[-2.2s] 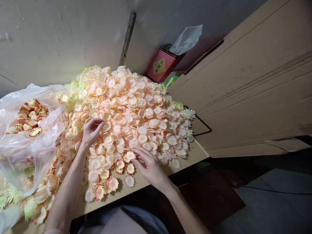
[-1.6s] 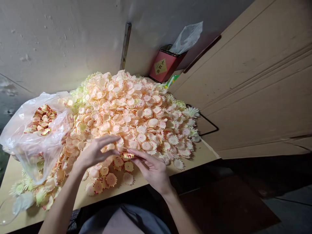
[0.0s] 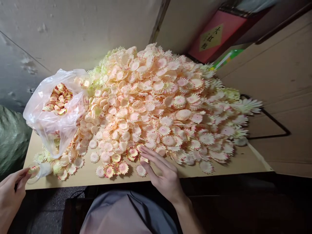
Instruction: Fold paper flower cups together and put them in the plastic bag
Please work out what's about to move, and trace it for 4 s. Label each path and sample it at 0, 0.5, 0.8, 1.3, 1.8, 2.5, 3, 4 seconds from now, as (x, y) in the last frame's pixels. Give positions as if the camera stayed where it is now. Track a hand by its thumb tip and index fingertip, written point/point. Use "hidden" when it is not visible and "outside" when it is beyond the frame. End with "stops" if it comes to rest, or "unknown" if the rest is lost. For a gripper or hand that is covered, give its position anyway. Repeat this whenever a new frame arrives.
red-tipped yellow paper flower cup: (34, 170) (37, 169) (60, 151) (109, 112) (115, 108) (121, 105) (118, 110) (115, 109)
left hand: (28, 171)/(31, 168) (33, 166)/(38, 164) unknown
right hand: (144, 163)/(139, 156) (147, 162)/(142, 156) (143, 160)/(136, 154) (115, 118)/(110, 112) (119, 107)/(120, 108) (123, 108)/(121, 103) (121, 110)/(115, 111) (118, 111)/(116, 109)

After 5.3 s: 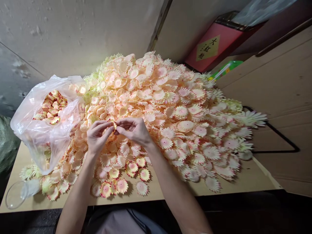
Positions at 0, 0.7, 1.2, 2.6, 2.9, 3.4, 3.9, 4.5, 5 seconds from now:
red-tipped yellow paper flower cup: (114, 125) (114, 129) (116, 127) (37, 119) hidden hidden hidden hidden hidden
red-tipped yellow paper flower cup: hidden hidden hidden hidden (137, 161) (131, 156) (119, 134) (117, 138) (120, 136)
left hand: (114, 129)/(113, 123) (112, 129)/(112, 126) (114, 131)/(113, 129) (40, 124)/(37, 118) (75, 135)/(72, 124) (125, 156)/(130, 155) (116, 139)/(118, 132) (116, 141)/(114, 138) (116, 144)/(113, 133)
right hand: (115, 130)/(114, 126) (116, 131)/(117, 128) (116, 131)/(121, 125) (146, 170)/(134, 169) (147, 166)/(139, 165) (137, 160)/(133, 155) (124, 136)/(122, 136) (120, 141)/(116, 138) (120, 145)/(125, 137)

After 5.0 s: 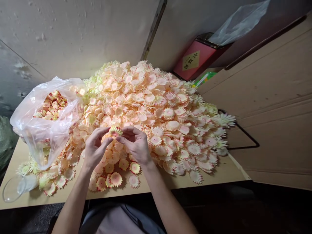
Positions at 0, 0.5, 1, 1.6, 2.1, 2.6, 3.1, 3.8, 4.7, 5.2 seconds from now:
red-tipped yellow paper flower cup: (116, 131) (114, 136) (114, 134) (112, 136) (111, 132) (110, 128) (111, 128) (109, 129) (104, 138) (124, 180)
left hand: (112, 138)/(109, 128) (110, 141)/(112, 136) (110, 141)/(114, 135) (107, 139)/(111, 138) (108, 137)/(108, 132) (108, 128)/(103, 125) (109, 130)/(107, 128) (108, 130)/(107, 131) (110, 141)/(107, 144) (107, 189)/(109, 200)
right hand: (115, 139)/(120, 133) (120, 138)/(113, 137) (118, 136)/(114, 136) (119, 139)/(110, 136) (117, 135)/(109, 131) (110, 128)/(111, 126) (114, 128)/(112, 132) (110, 131)/(111, 132) (110, 140)/(109, 144) (125, 172)/(127, 180)

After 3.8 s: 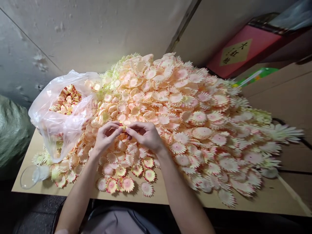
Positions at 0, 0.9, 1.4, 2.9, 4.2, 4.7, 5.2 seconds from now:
red-tipped yellow paper flower cup: (123, 129) (118, 139) (140, 190) (169, 166) (122, 129) (121, 128) (119, 130)
red-tipped yellow paper flower cup: hidden hidden (124, 196) hidden (97, 172) stops
left hand: (122, 130)/(121, 131) (125, 143)/(120, 145) (120, 198)/(121, 209) (101, 173)/(90, 181) (122, 128)/(113, 128) (121, 130)/(120, 130) (118, 130)/(117, 131)
right hand: (124, 131)/(125, 132) (125, 142)/(124, 147) (142, 181)/(142, 190) (169, 169)/(168, 174) (123, 131)/(123, 129) (122, 134)/(122, 131) (122, 133)/(121, 131)

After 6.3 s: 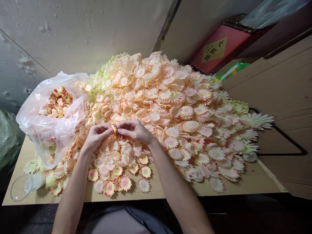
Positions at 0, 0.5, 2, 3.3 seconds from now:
red-tipped yellow paper flower cup: (115, 129) (115, 129) (113, 127) (112, 123)
left hand: (112, 131)/(112, 131) (113, 132)/(112, 132) (113, 128)/(106, 126) (111, 128)/(108, 123)
right hand: (117, 132)/(117, 131) (117, 132)/(117, 131) (117, 129)/(115, 129) (121, 124)/(114, 125)

